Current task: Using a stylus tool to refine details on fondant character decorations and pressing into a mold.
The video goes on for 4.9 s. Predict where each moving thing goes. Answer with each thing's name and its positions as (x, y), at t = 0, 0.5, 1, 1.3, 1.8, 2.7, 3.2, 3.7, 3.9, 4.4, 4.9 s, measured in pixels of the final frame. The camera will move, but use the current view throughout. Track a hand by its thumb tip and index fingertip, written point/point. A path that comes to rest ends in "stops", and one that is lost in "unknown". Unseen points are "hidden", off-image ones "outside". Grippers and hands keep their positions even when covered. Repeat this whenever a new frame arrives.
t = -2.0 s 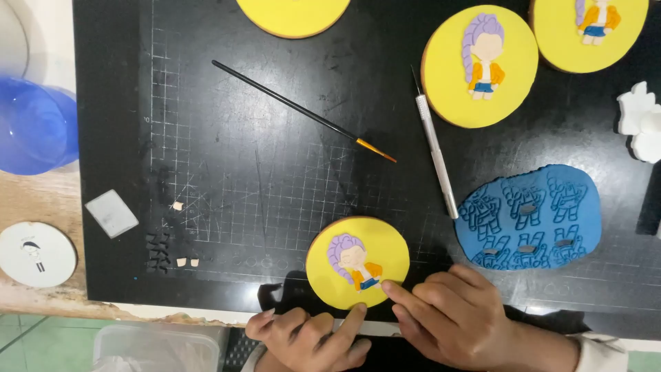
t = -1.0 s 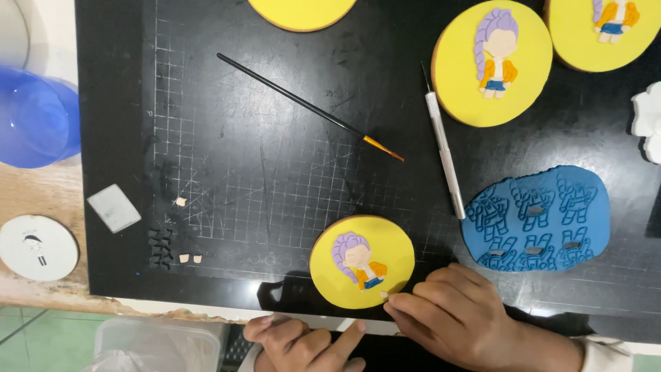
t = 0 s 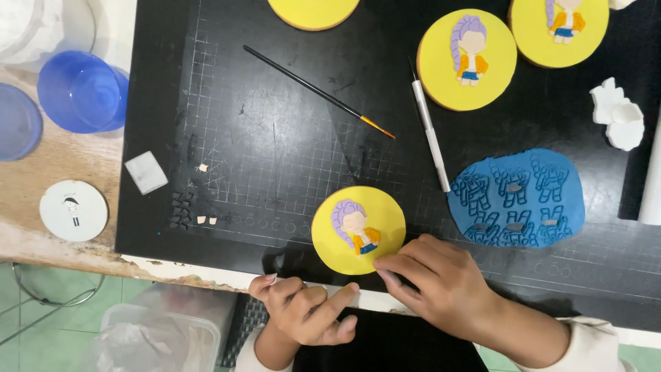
small peach fondant piece: (376, 263) (381, 262) (387, 260) (389, 258) (393, 250) (390, 247) (388, 249) (385, 251) (386, 253) (383, 253) (373, 255)
left hand: (351, 322)/(353, 287) (350, 322)/(352, 286) (352, 319)/(352, 284) (352, 317)/(352, 284) (352, 315)/(350, 284) (345, 287)/(344, 281) (352, 314)/(354, 281) (350, 317)/(353, 285) (348, 318)/(353, 286) (347, 320)/(352, 287) (348, 314)/(353, 288)
right hand: (382, 273)/(381, 263) (394, 268)/(388, 261) (397, 271)/(394, 265) (397, 267)/(397, 258) (398, 265)/(398, 250) (394, 262)/(396, 248) (401, 265)/(394, 245) (391, 264)/(392, 248) (392, 263)/(394, 246) (392, 263)/(392, 250) (380, 265)/(381, 251)

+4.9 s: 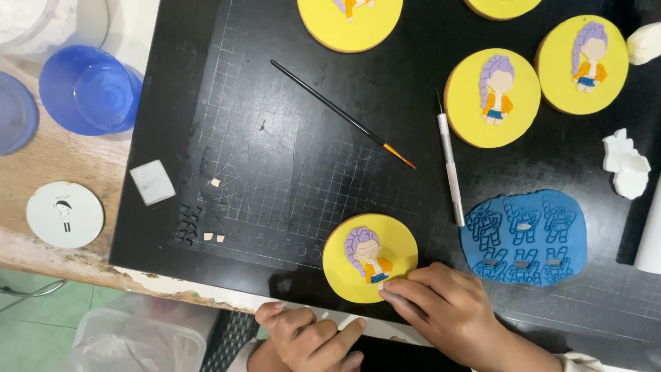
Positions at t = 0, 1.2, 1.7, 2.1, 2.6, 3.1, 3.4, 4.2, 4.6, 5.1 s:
left hand: (356, 351)/(360, 322) (356, 351)/(358, 320) (358, 350)/(361, 314) (361, 338)/(358, 300) (370, 335)/(368, 292) (371, 336)/(369, 291) (370, 337)/(369, 292) (356, 344)/(359, 299) (365, 341)/(365, 295) (367, 334)/(366, 291)
right hand: (387, 298)/(391, 285) (385, 296)/(384, 284) (383, 301)/(389, 288) (382, 304)/(387, 289) (381, 301)/(384, 289) (383, 301)/(383, 290) (384, 302)/(382, 290) (382, 303)/(377, 296) (386, 304)/(384, 288) (384, 304)/(384, 292)

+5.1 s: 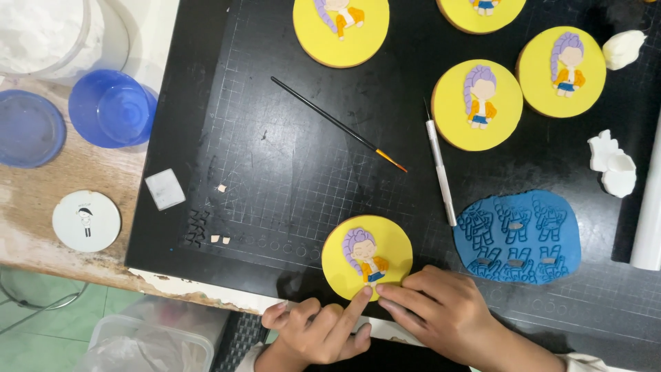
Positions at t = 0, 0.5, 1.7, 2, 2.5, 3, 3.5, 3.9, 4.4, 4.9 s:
left hand: (367, 330)/(366, 288) (365, 332)/(364, 291) (375, 333)/(375, 316) (358, 353)/(362, 323) (343, 353)/(348, 323) (365, 324)/(360, 298) (366, 322)/(360, 295) (365, 323)/(360, 296) (283, 319)/(276, 310) (189, 252)/(189, 236)
right hand: (384, 303)/(383, 289) (381, 302)/(379, 289) (413, 289)/(406, 278) (398, 327)/(401, 316) (380, 341)/(389, 317) (397, 330)/(404, 312) (383, 335)/(393, 316) (382, 335)/(393, 316) (407, 321)/(408, 308) (410, 309)/(409, 296)

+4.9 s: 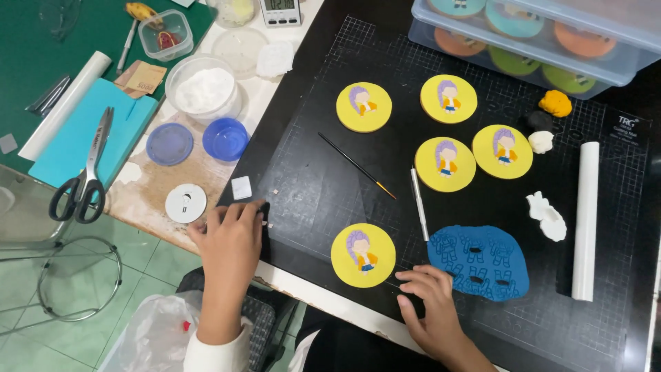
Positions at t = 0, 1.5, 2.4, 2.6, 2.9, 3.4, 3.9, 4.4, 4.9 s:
small peach fondant piece: (276, 191) (337, 277) (387, 303) (388, 304) (386, 303) (384, 305) (394, 279) (383, 281) (385, 282)
left hand: (257, 214)/(260, 204) (344, 282)/(341, 273) (394, 305)/(391, 302) (392, 307)/(389, 301) (382, 302)/(387, 301) (384, 303)/(384, 301) (359, 279)/(360, 273) (352, 270)/(350, 262) (341, 269)/(344, 265)
right hand: (399, 298)/(400, 287) (404, 309)/(399, 297) (397, 310)/(396, 299) (395, 309)/(395, 296) (392, 308)/(392, 295) (385, 313)/(386, 294) (393, 284)/(396, 271) (387, 284)/(385, 268) (387, 286)/(390, 269)

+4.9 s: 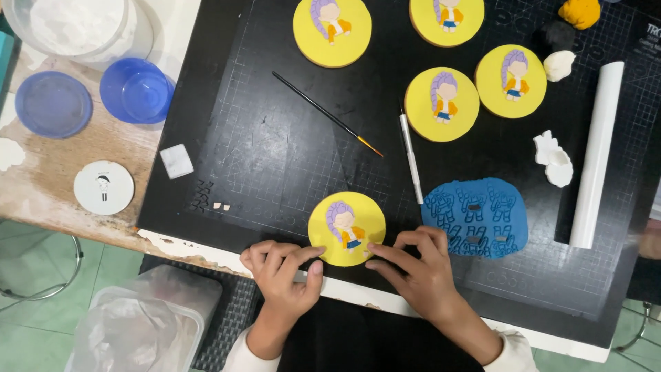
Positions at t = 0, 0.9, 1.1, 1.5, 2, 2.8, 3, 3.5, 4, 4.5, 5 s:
small peach fondant piece: (369, 254) (363, 249) (362, 249) (360, 248) stops
left hand: (316, 260)/(319, 250) (322, 262)/(324, 253) (321, 263)/(324, 254) (324, 263)/(325, 254) (324, 263)/(325, 254) (349, 275)/(349, 261) (351, 273)/(356, 258) (354, 275)/(354, 254) (354, 275)/(353, 256) (353, 281)/(354, 259) (353, 279)/(349, 255)
right hand: (372, 263)/(374, 245) (367, 254)/(370, 243) (366, 254)/(371, 245) (363, 250)/(368, 243) (364, 252)/(368, 241) (377, 261)/(365, 249) (376, 262)/(364, 248) (377, 263)/(364, 249) (375, 266)/(363, 249) (372, 265)/(363, 248) (378, 266)/(367, 254)

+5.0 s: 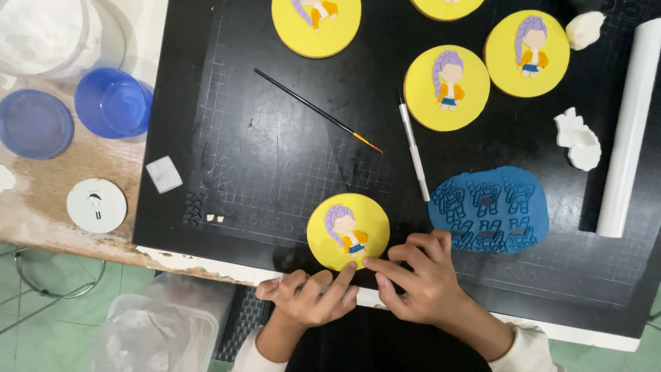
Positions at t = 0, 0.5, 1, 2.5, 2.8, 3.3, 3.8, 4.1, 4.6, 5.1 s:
silver craft knife: (413, 148) (413, 148) (407, 144) (410, 324) (392, 319) (383, 314) (382, 315) (381, 315) (382, 313) (421, 339)
left hand: (354, 288)/(350, 262) (353, 288)/(348, 262) (320, 274)/(305, 258) (310, 273)/(310, 264) (312, 272)/(315, 262) (307, 271)/(316, 262) (307, 272)/(316, 263) (308, 273)/(317, 263) (313, 272)/(320, 262) (351, 309)/(346, 308)
right hand: (380, 274)/(368, 261) (376, 273)/(366, 263) (415, 207)/(423, 192) (383, 315)/(390, 319) (365, 307)/(377, 313) (359, 301)/(370, 306) (359, 302)/(370, 305) (358, 301)/(370, 306) (358, 303)/(366, 302) (380, 336)/(401, 342)

